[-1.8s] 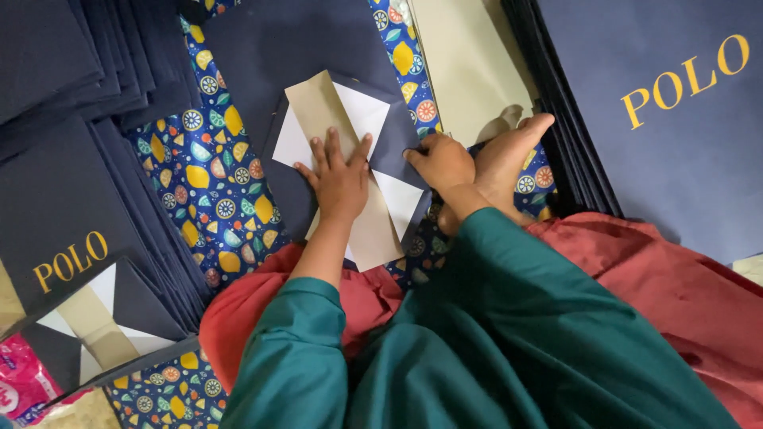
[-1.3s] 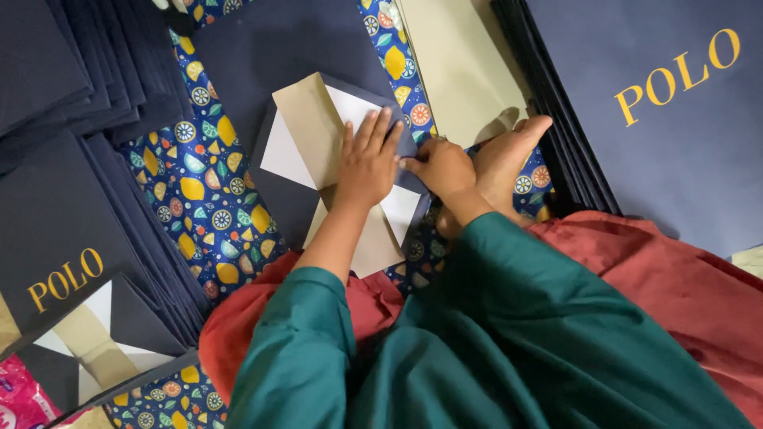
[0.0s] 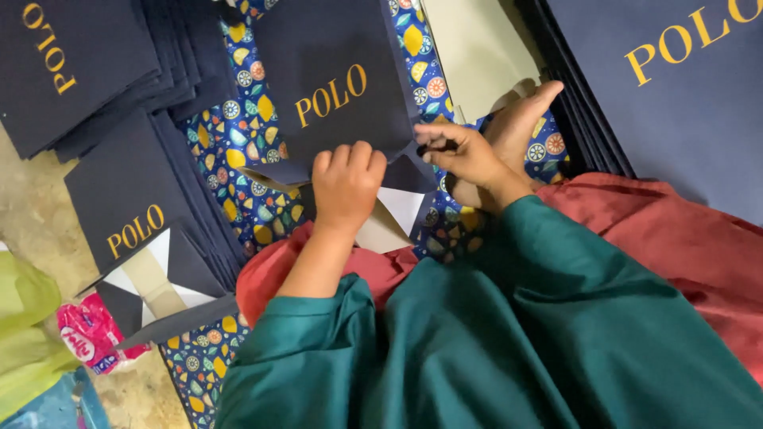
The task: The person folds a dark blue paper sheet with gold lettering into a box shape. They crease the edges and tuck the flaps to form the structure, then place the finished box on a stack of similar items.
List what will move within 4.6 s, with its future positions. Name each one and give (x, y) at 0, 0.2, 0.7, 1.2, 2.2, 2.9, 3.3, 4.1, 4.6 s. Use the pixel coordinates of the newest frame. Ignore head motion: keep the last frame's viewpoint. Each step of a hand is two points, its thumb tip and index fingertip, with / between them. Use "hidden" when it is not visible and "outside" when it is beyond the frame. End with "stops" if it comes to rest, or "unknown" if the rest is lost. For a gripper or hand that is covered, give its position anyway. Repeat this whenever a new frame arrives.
navy POLO paper bag: (336, 110) (348, 118) (357, 136) (351, 132) (350, 89) (347, 87) (350, 85) stops
left hand: (375, 149)/(373, 167) (382, 185)/(382, 195) (398, 240)/(399, 242) (372, 211)/(374, 214) (323, 137)/(280, 105) (365, 145)/(338, 115) (361, 140)/(338, 113) (384, 139)/(393, 120) (406, 151)/(405, 141)
right hand: (426, 158)/(416, 125) (418, 169)/(414, 135) (436, 195)/(408, 191) (425, 181)/(420, 161) (438, 118)/(450, 86) (389, 114)/(387, 82) (405, 98)/(397, 73) (399, 99)/(390, 82) (417, 99)/(407, 77)

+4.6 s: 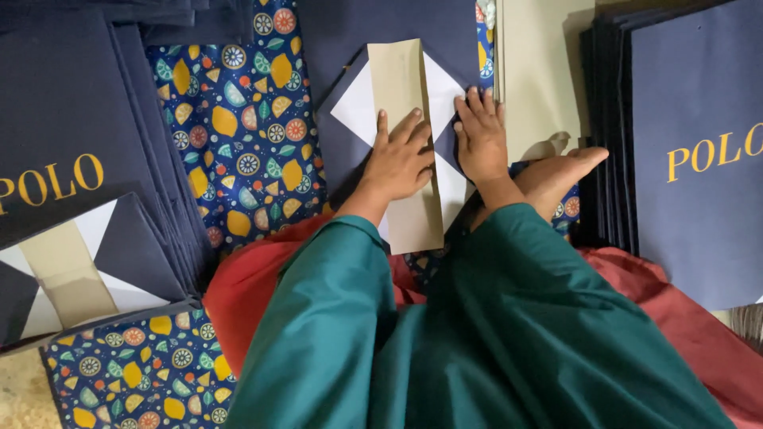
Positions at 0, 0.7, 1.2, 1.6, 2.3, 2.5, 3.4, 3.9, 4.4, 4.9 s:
navy POLO paper bag: (397, 83) (399, 87) (402, 90) (397, 88) (401, 97) (411, 130) (379, 143) (399, 133) (389, 132) (394, 128)
left hand: (433, 174)/(431, 162) (442, 158)/(450, 132) (431, 148)/(442, 140) (433, 147)/(436, 141) (512, 238)/(533, 208) (529, 298)/(521, 243) (467, 194)/(419, 171) (410, 176)/(396, 171) (389, 189)/(386, 181) (399, 182)/(397, 173)
right hand: (457, 123)/(457, 98) (437, 166)/(476, 103) (510, 147)/(513, 109) (483, 141)/(486, 86) (518, 180)/(524, 161) (573, 189)/(598, 160) (416, 224)/(423, 207) (409, 252)/(408, 204) (418, 213)/(407, 191) (423, 209)/(410, 199)

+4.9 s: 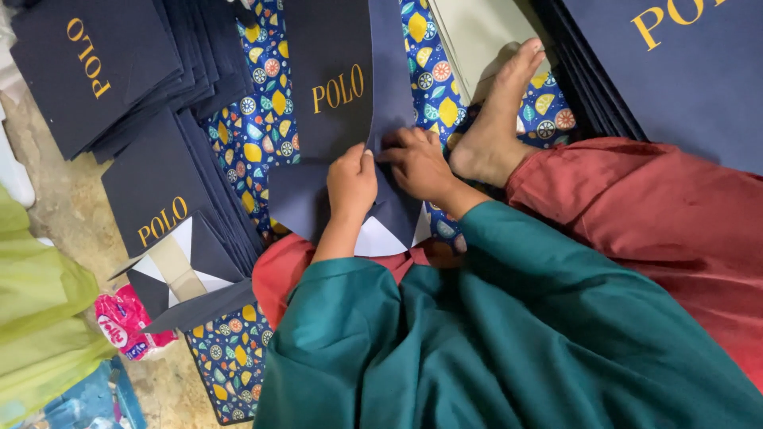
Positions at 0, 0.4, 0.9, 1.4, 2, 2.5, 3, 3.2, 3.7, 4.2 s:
navy POLO paper bag: (345, 110) (350, 86) (346, 91) (355, 88) (351, 92) (347, 109) (361, 110) (378, 112) (385, 100) (390, 85)
left hand: (365, 150)/(367, 146) (374, 117)/(376, 118) (368, 120)/(366, 119) (389, 95)/(398, 103) (392, 200)/(382, 153) (381, 166)/(394, 138) (366, 171)/(393, 149) (368, 177)/(393, 164) (341, 188)/(360, 167) (388, 184)/(395, 154)
right hand: (394, 167)/(381, 162) (401, 144)/(389, 139) (396, 146)/(384, 140) (416, 109)/(404, 122) (458, 137)/(427, 117) (410, 206)/(425, 131) (429, 141)/(424, 112) (408, 132)/(406, 111) (396, 120)/(400, 119) (430, 130)/(422, 120)

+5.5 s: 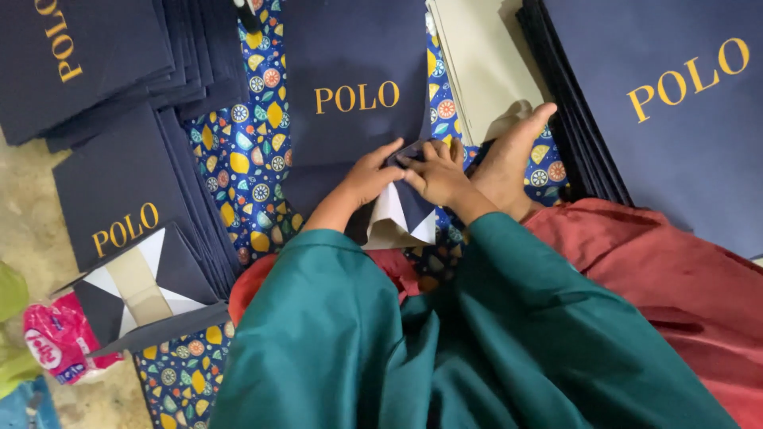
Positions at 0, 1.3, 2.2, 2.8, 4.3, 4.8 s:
navy POLO paper bag: (358, 114) (358, 122) (355, 122) (359, 119) (347, 132) (357, 128)
left hand: (404, 172)/(404, 141) (383, 161)/(375, 162) (385, 167)/(380, 174) (410, 178)/(410, 166) (313, 152)/(302, 158) (310, 153)/(292, 156)
right hand: (402, 171)/(400, 162) (411, 183)/(399, 168) (413, 186)/(399, 168) (431, 156)/(427, 133) (492, 116)/(492, 114) (429, 155)/(430, 143)

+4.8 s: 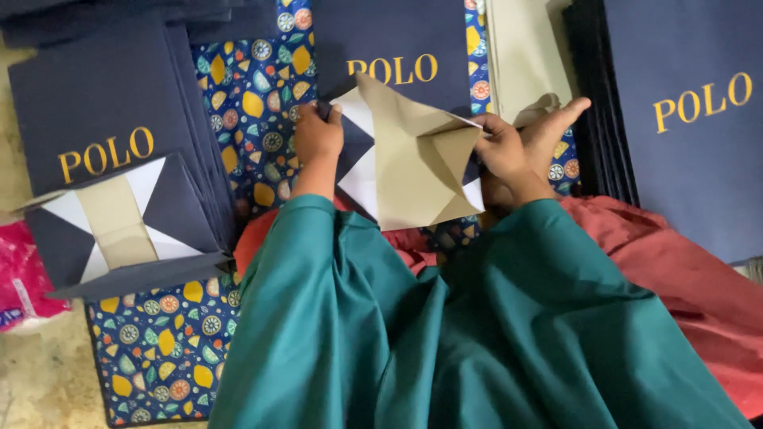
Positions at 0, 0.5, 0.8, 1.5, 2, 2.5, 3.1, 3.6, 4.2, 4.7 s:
navy POLO paper bag: (396, 91) (393, 86) (389, 84) (374, 96) (377, 96) (368, 86) (376, 92) (386, 100) (404, 93) (416, 93)
left hand: (338, 107)/(316, 108) (356, 121)/(345, 107) (406, 160)/(361, 107) (454, 166)/(384, 113) (454, 163)/(407, 128) (343, 177)/(371, 158) (339, 193)/(368, 157) (356, 185)/(396, 151) (425, 128)/(405, 112) (443, 164)/(442, 143)
right hand: (464, 131)/(468, 120) (438, 128)/(444, 115) (432, 114)/(438, 101) (554, 126)/(513, 113) (522, 123)/(502, 107) (429, 115)/(423, 77) (382, 116)/(381, 103) (394, 156)/(387, 121) (430, 142)/(440, 105) (467, 134)/(480, 111)

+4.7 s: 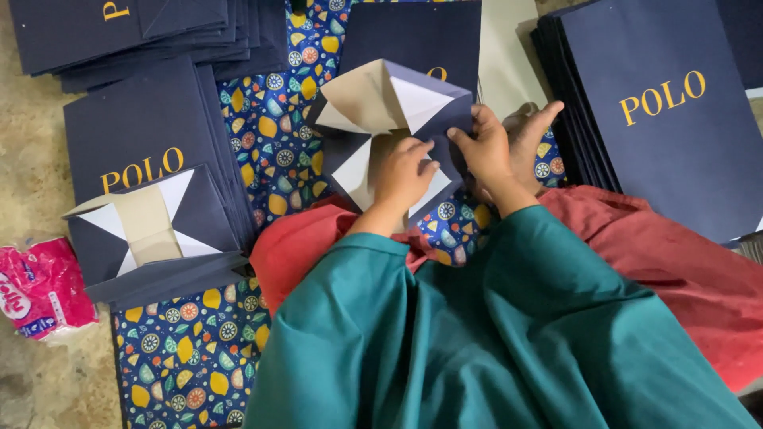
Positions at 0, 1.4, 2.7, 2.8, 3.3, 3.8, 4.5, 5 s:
navy POLO paper bag: (403, 100) (407, 102) (403, 105) (405, 106) (405, 108) (405, 102) (388, 119) (387, 119)
left hand: (432, 161)/(429, 143) (350, 137)/(336, 132) (400, 156)/(393, 127) (399, 156)/(393, 125) (398, 156)/(393, 124) (437, 141)/(438, 132) (483, 151)/(480, 151) (508, 112)/(491, 124)
right hand: (450, 131)/(459, 111) (464, 143)/(479, 129) (463, 141)/(471, 104) (486, 129)/(481, 105) (494, 136)/(487, 109) (499, 125)/(498, 103) (466, 118)/(462, 114) (525, 97)/(499, 99)

